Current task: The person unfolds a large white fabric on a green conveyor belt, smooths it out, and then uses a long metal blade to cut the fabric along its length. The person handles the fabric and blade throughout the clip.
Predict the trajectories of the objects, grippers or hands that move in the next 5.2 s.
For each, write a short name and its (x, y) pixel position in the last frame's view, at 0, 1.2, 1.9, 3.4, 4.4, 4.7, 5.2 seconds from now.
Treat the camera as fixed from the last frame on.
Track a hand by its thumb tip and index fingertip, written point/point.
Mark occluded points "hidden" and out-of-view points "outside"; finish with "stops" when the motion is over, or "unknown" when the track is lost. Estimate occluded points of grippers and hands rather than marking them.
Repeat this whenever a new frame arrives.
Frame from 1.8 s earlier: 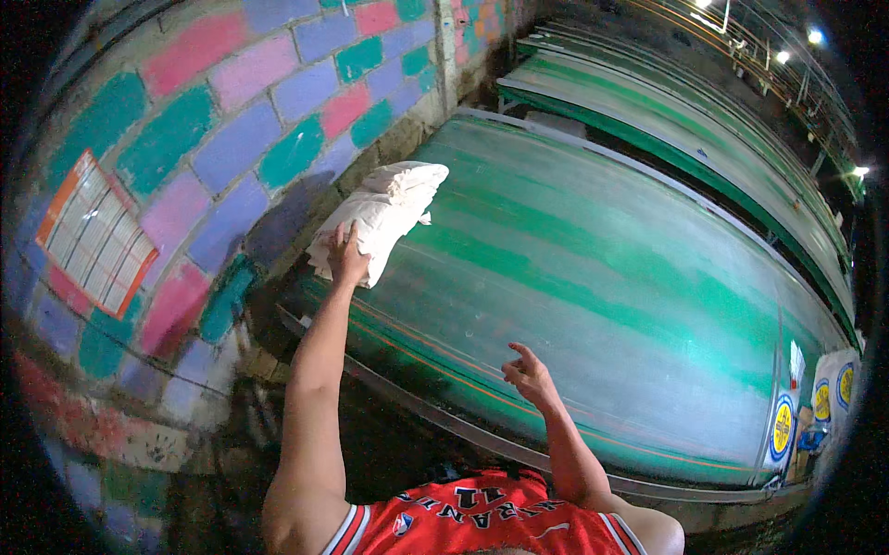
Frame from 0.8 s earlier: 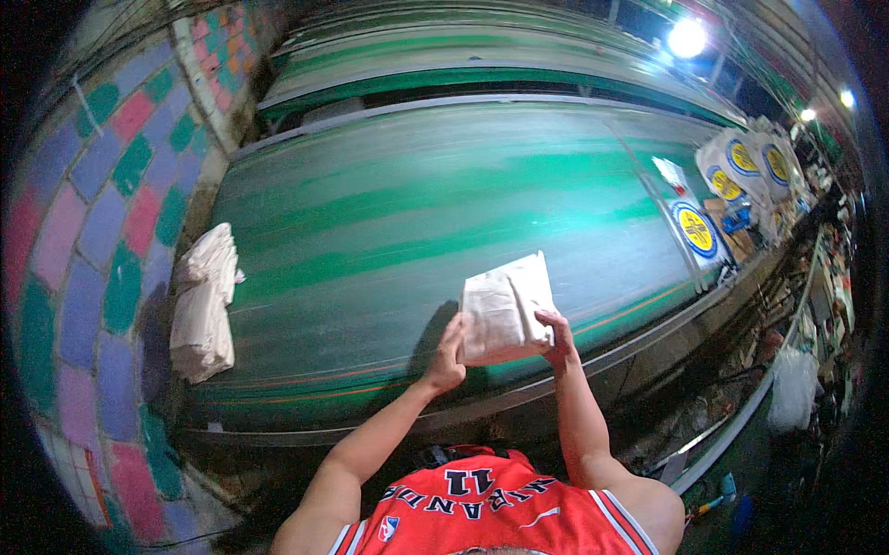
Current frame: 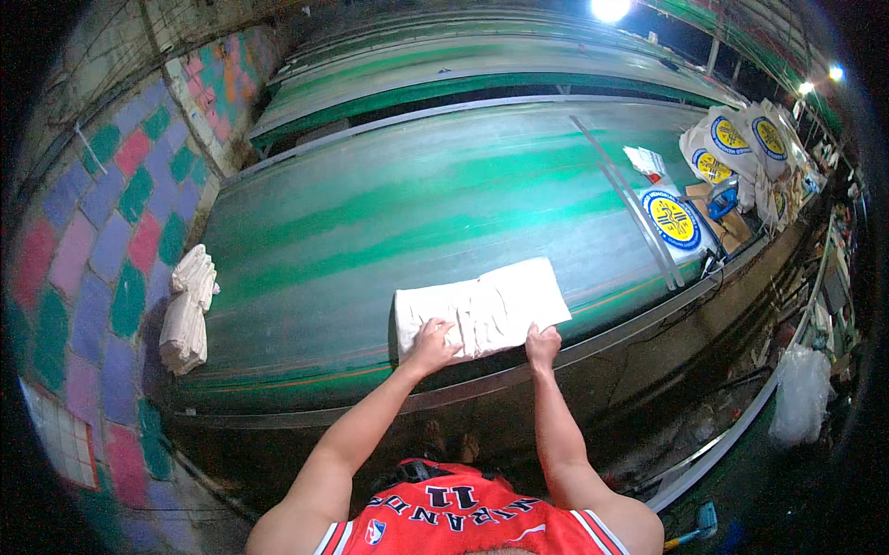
large white fabric with drawstrings: (479, 314) (436, 322) (436, 327) (433, 327) (444, 342) stops
left hand: (464, 348)/(453, 324) (322, 350)/(316, 343) (371, 310)/(362, 297) (339, 349)/(328, 343) (330, 372)/(331, 371) (372, 365)/(345, 353) (341, 320)/(328, 306)
right hand: (530, 333)/(540, 326) (536, 333)/(562, 311) (540, 330)/(562, 318) (511, 288)/(508, 277) (499, 326)/(498, 328) (468, 359)/(459, 341) (451, 343)/(448, 326)

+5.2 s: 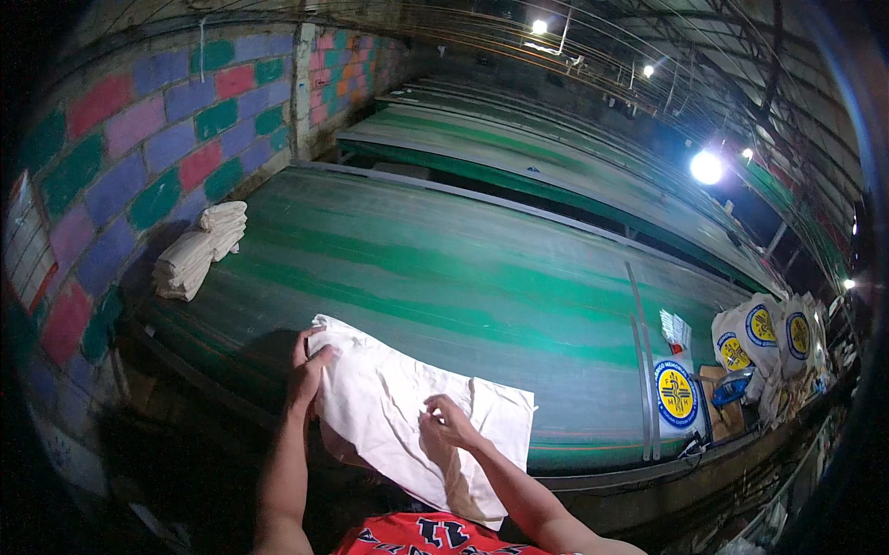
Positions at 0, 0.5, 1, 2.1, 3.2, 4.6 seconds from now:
large white fabric with drawstrings: (417, 423) (447, 421) (460, 376) (454, 396) (475, 399) (461, 408)
left hand: (331, 350)/(326, 330) (414, 390)/(392, 332) (285, 332)/(286, 324) (396, 408)/(390, 386) (347, 358)/(353, 351) (395, 395)/(387, 365)
right hand: (419, 423)/(425, 406) (460, 388)/(457, 387) (590, 343)/(587, 339) (552, 382)/(555, 375) (599, 389)/(596, 377) (529, 393)/(526, 383)

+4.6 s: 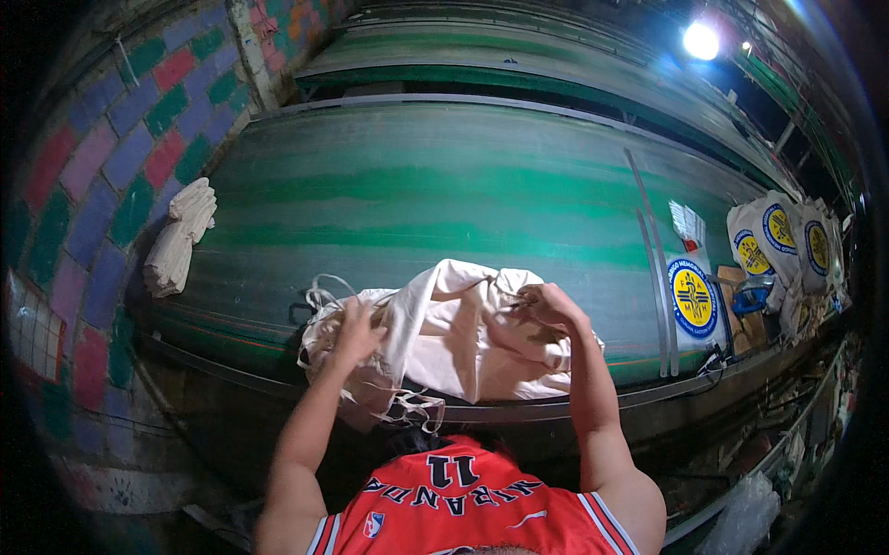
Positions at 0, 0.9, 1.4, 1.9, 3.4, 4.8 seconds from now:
large white fabric with drawstrings: (451, 336) (486, 323) (464, 331) (492, 330) (493, 337) (505, 306)
left hand: (382, 332)/(368, 302) (244, 268)/(247, 262) (308, 327)/(312, 300) (430, 309)/(413, 276) (408, 291)/(385, 258) (392, 279)/(393, 275)
right hand: (524, 310)/(520, 299) (496, 299)/(498, 286) (449, 259)/(445, 247) (507, 257)/(507, 243) (526, 287)/(527, 261) (590, 206)/(591, 224)

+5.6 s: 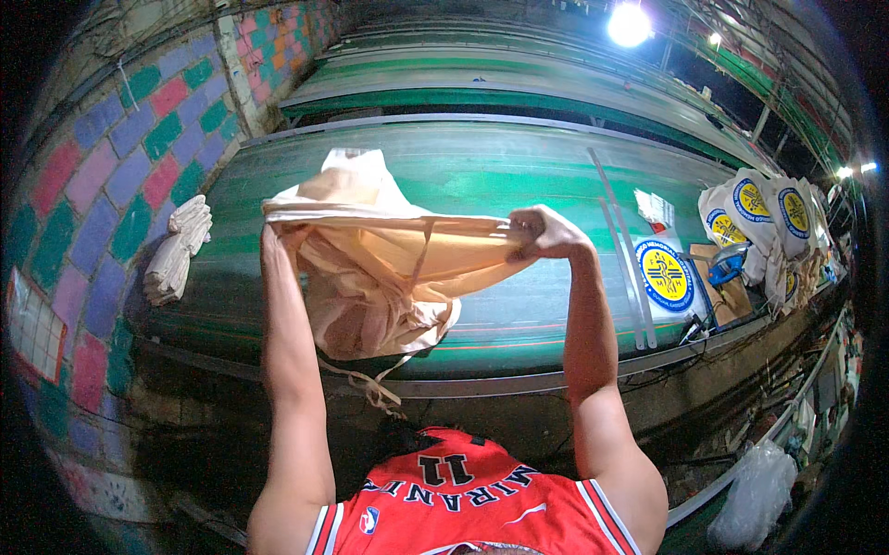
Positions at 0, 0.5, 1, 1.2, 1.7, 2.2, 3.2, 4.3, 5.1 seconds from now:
large white fabric with drawstrings: (389, 257) (388, 226) (392, 226) (397, 183) (420, 261) (428, 286) (431, 305) (412, 290) (398, 294)
left hand: (279, 194)/(285, 194) (237, 213)/(233, 208) (229, 211)/(220, 206) (183, 199)/(174, 194) (247, 246)/(257, 237) (279, 300)/(282, 284) (257, 317)/(248, 320) (252, 276)/(247, 269) (223, 258)/(224, 244)
right hand: (510, 256)/(512, 234) (565, 162)/(569, 154) (593, 186)/(584, 165) (633, 175)/(654, 168) (623, 220)/(614, 216) (591, 298)/(587, 288) (581, 316)/(586, 319) (580, 296)/(570, 293) (607, 262)/(610, 256)

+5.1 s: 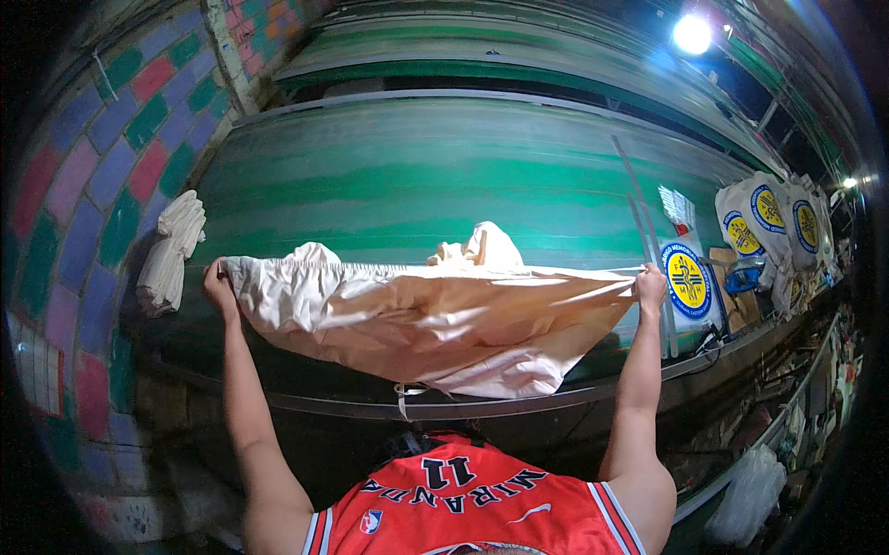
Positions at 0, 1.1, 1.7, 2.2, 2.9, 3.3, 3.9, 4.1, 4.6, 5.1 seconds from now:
large white fabric with drawstrings: (438, 316) (418, 312) (413, 317) (394, 320) (429, 334) (435, 351) (458, 360) (453, 336) (466, 378) (441, 345)
left hand: (224, 274)/(224, 258) (312, 250)/(316, 243) (307, 291)/(304, 286) (299, 301)/(303, 302) (376, 387)/(414, 361) (387, 274)/(414, 245) (201, 236)/(199, 223) (299, 296)/(298, 296) (519, 382)/(510, 341) (437, 390)/(442, 361)
right hand: (643, 274)/(645, 267) (520, 261)/(511, 252) (483, 313)/(485, 295) (492, 232)/(491, 237) (565, 264)/(561, 248) (511, 310)/(508, 306) (654, 297)/(653, 293) (645, 288)/(637, 288) (474, 417)/(461, 408) (501, 347)/(489, 336)

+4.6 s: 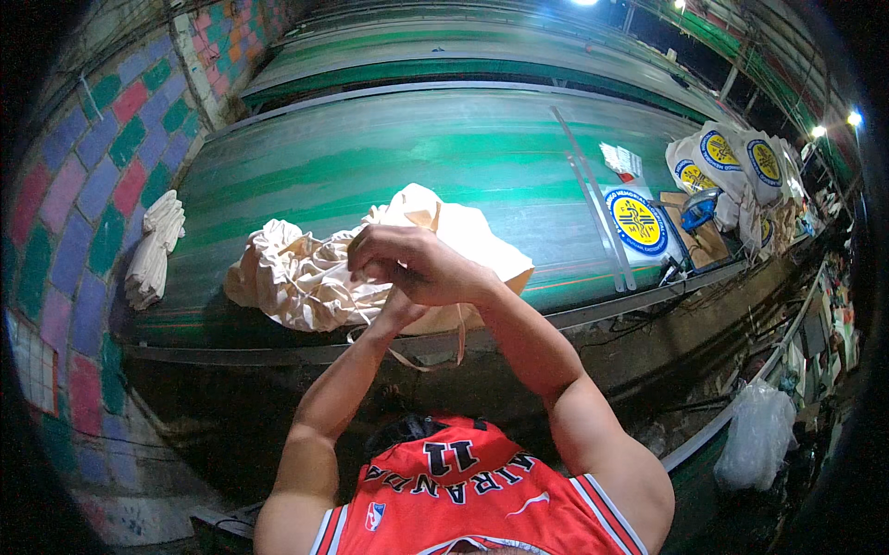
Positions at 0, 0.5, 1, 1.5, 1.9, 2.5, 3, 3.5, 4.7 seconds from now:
large white fabric with drawstrings: (382, 271) (376, 270) (380, 260) (378, 248) (344, 252) (410, 288) (410, 257) (367, 229) (382, 211)
left hand: (445, 290)/(434, 255) (369, 303)/(374, 278) (330, 245)/(335, 256) (321, 281)/(318, 258) (229, 196)/(239, 191) (281, 334)/(298, 317) (255, 300)/(264, 282) (218, 180)/(229, 170) (210, 244)/(218, 243)
right hand: (379, 285)/(358, 264) (435, 274)/(425, 267) (469, 182)/(468, 196) (457, 181)/(462, 181) (409, 226)/(404, 212) (570, 235)/(560, 227) (604, 169)/(590, 172) (501, 144)/(498, 148) (453, 294)/(453, 287)

